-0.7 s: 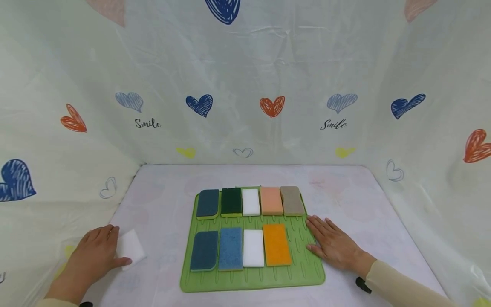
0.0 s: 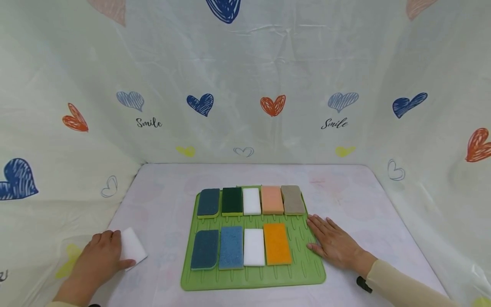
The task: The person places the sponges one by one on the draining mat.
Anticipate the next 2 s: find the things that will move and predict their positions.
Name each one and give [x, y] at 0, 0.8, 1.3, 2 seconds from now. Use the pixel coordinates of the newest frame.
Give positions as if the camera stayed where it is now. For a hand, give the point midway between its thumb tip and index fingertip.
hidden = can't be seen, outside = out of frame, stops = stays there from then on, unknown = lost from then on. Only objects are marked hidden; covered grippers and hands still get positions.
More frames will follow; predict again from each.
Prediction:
white sponge: [132, 247] [138, 230] [153, 210] [214, 200]
left hand: [118, 253] [126, 237] [142, 213] [207, 202]

